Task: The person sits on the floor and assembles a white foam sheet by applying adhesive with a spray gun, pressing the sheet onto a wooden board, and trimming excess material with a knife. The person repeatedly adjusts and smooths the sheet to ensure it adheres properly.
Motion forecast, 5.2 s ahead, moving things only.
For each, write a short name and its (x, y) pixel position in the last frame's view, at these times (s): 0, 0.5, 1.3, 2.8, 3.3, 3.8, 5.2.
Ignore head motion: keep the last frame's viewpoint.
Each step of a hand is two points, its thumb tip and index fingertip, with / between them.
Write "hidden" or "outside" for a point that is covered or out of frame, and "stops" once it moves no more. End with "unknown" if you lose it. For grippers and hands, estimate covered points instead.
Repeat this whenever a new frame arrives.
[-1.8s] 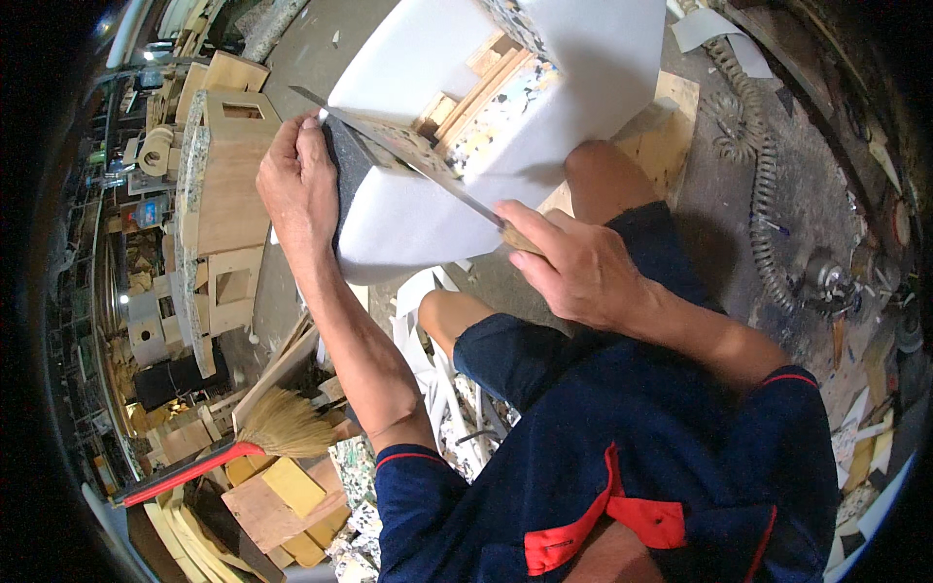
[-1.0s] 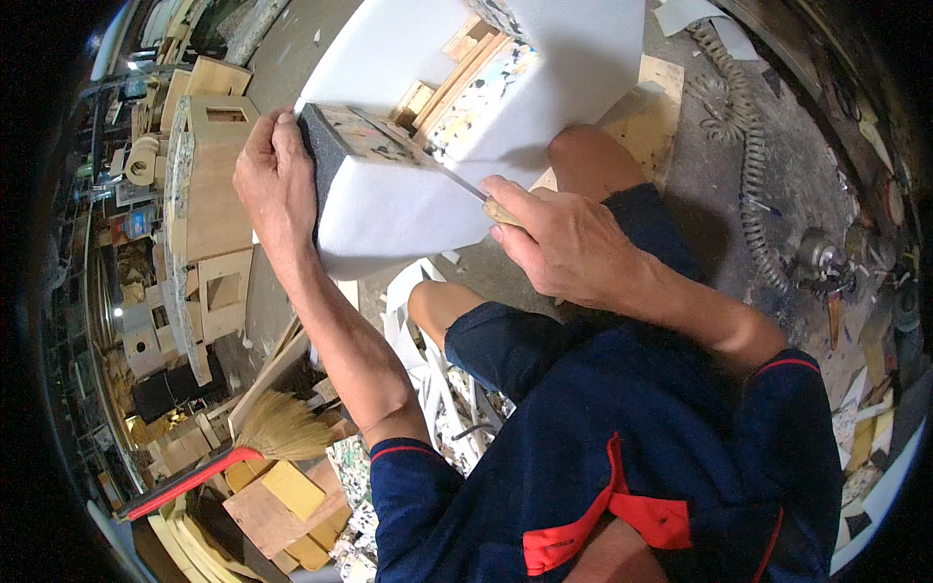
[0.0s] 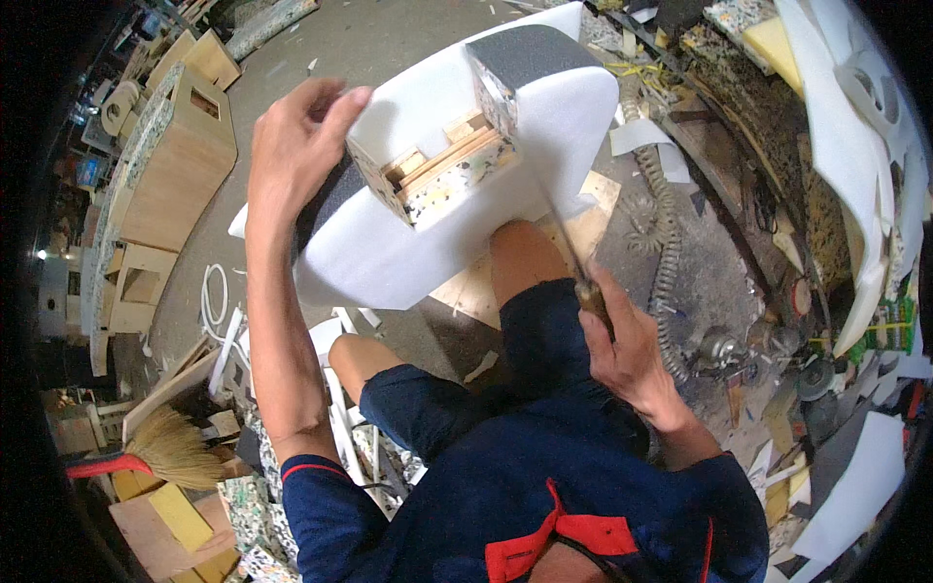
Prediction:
long knife with wooden handle: (570, 251) (550, 192) (541, 176) (545, 206) (547, 208) (544, 211) (516, 236)
wooden frame covered in white and grey foam: (445, 182) (443, 180) (445, 183) (433, 198) (440, 193) stops
left hand: (357, 91)/(335, 98) (373, 102)/(366, 98) (373, 101)/(368, 97) (373, 106)/(372, 95) (375, 105)/(371, 97) (376, 108)/(370, 99) (371, 111)/(362, 98)
right hand: (582, 317)/(591, 261) (570, 260)/(575, 214) (559, 228)/(560, 188) (555, 234)/(553, 195) (558, 240)/(556, 208) (554, 237)/(553, 200) (526, 240)/(515, 211)

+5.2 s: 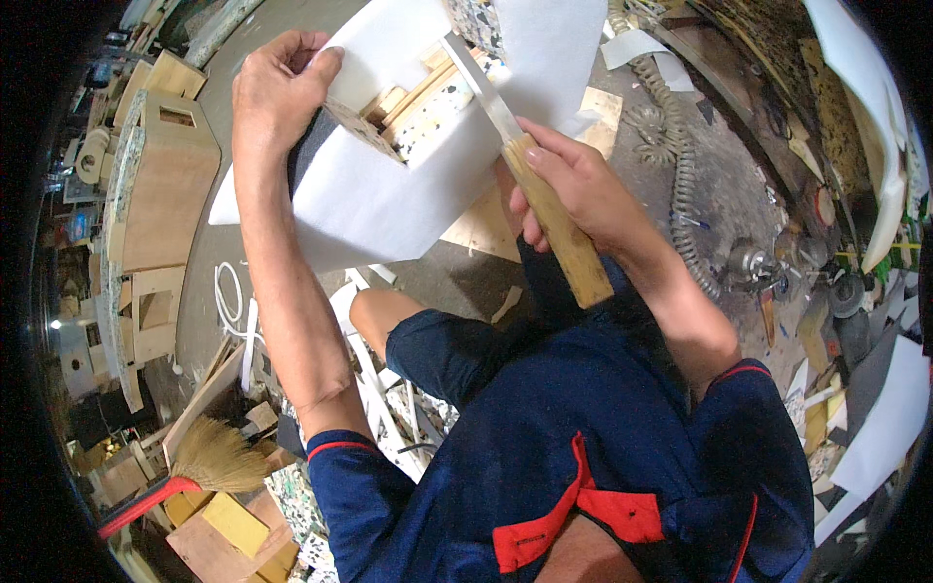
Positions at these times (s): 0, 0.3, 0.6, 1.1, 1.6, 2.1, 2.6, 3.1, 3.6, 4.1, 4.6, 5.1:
long knife with wooden handle: (519, 152) (514, 154) (527, 178) (510, 181) (503, 191) (499, 209) (510, 219) (510, 188) (525, 170) (656, 13) (625, 4) outside
wooden frame covered in white and grey foam: (430, 128) (427, 126) (425, 125) (425, 128) (425, 129) (427, 124) (430, 124) (430, 123) (443, 109) (505, 55) (499, 56) (518, 55)
rectangular white foam offcut: hidden hidden hidden hidden hidden (381, 59) (384, 56) (376, 40) (368, 35) (204, 106) hidden hidden
left hand: (332, 54)/(321, 47) (322, 59)/(312, 51) (319, 61)/(310, 62) (317, 60)/(311, 58) (314, 60)/(308, 59) (312, 62)/(312, 62) (314, 68)/(309, 63) (287, 67)/(289, 65) (300, 51)/(288, 54) (365, 18)/(273, 22) outside/(439, 1) outside/(442, 1)
right hand: (531, 152)/(513, 126) (532, 161)/(514, 135) (539, 191)/(521, 163) (529, 190)/(506, 162) (527, 202)/(499, 172) (518, 220)/(493, 192) (524, 226)/(500, 203) (535, 201)/(503, 173) (578, 199)/(539, 161) (750, 83)/(731, 39) (718, 43)/(688, 8) (703, 33)/(676, 6)

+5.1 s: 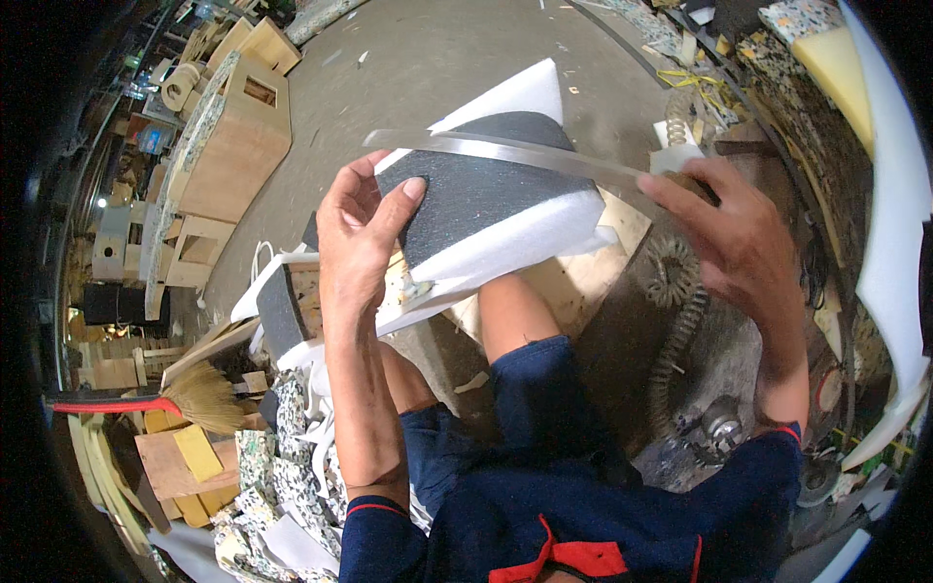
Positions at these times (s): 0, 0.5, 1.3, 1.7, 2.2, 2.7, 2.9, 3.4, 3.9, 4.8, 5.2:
long knife with wooden handle: (583, 166) (587, 167) (623, 203) (603, 197) (588, 195) (588, 193) (602, 221) (602, 219) (639, 284) (329, 267) (296, 265)
wooden frame covered in white and grey foam: (445, 233) (451, 229) (474, 221) (494, 216) (504, 221) (508, 223) (507, 221) (505, 222) (495, 230) (360, 282) (327, 289)
triangular white foam offcut: hidden (520, 89) (520, 89) (516, 87) (517, 85) (517, 86) (518, 85) (521, 86) (458, 49) hidden hidden
left hand: (417, 180)/(395, 158) (415, 182)/(391, 159) (412, 174)/(379, 146) (481, 118)/(437, 90) (487, 100)/(470, 91) (485, 95)/(464, 86) (486, 96)/(466, 88) (486, 94)/(468, 88) (396, 67)/(385, 59) (261, 287)/(313, 250) (283, 319)/(297, 281)
right hand: (694, 216)/(656, 183) (685, 228)/(653, 185) (686, 268)/(673, 231) (661, 267)/(651, 227) (641, 273)/(629, 231) (626, 264)/(618, 226) (634, 287)/(628, 249) (630, 280)/(626, 243) (642, 308)/(645, 273) (334, 296)/(336, 272) (300, 283)/(304, 267)

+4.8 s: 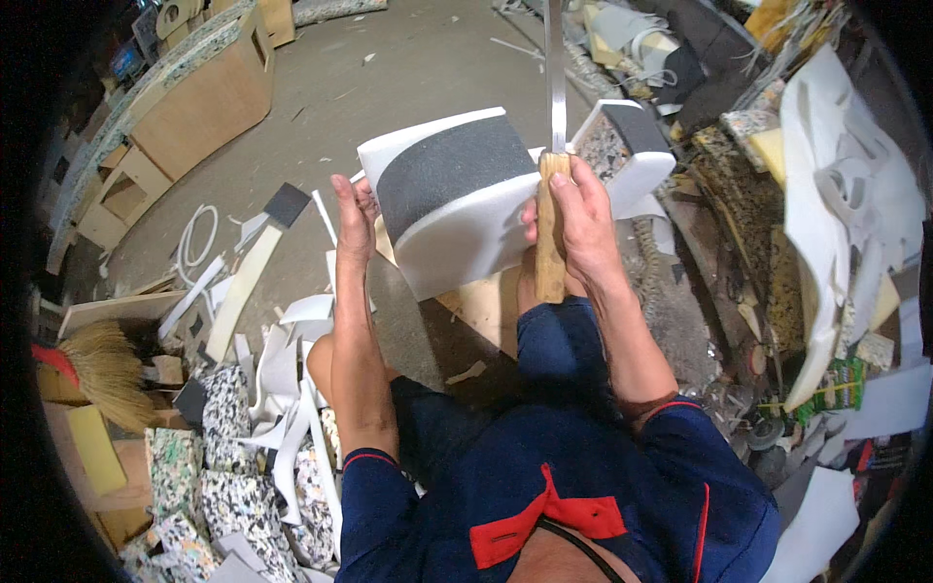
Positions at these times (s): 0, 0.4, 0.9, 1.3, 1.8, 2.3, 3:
long knife with wooden handle: (555, 153) (531, 137) (615, 154) (563, 265) (550, 248) (541, 235) (539, 261)
wooden frame covered in white and grey foam: (503, 197) (473, 190) (498, 182) (503, 179) (498, 181) (494, 186) (487, 182)
left hand: (334, 181)/(393, 173) (369, 220)/(374, 195) (424, 191)/(414, 185) (418, 198)/(408, 187) (400, 174)/(381, 155) (392, 166)/(380, 155) (388, 167)/(377, 157)
right hand: (554, 176)/(538, 165) (534, 151)/(516, 147) (612, 156)/(596, 151) (569, 282)/(570, 230) (554, 262)/(553, 216) (546, 251)/(545, 205) (542, 271)/(536, 222)

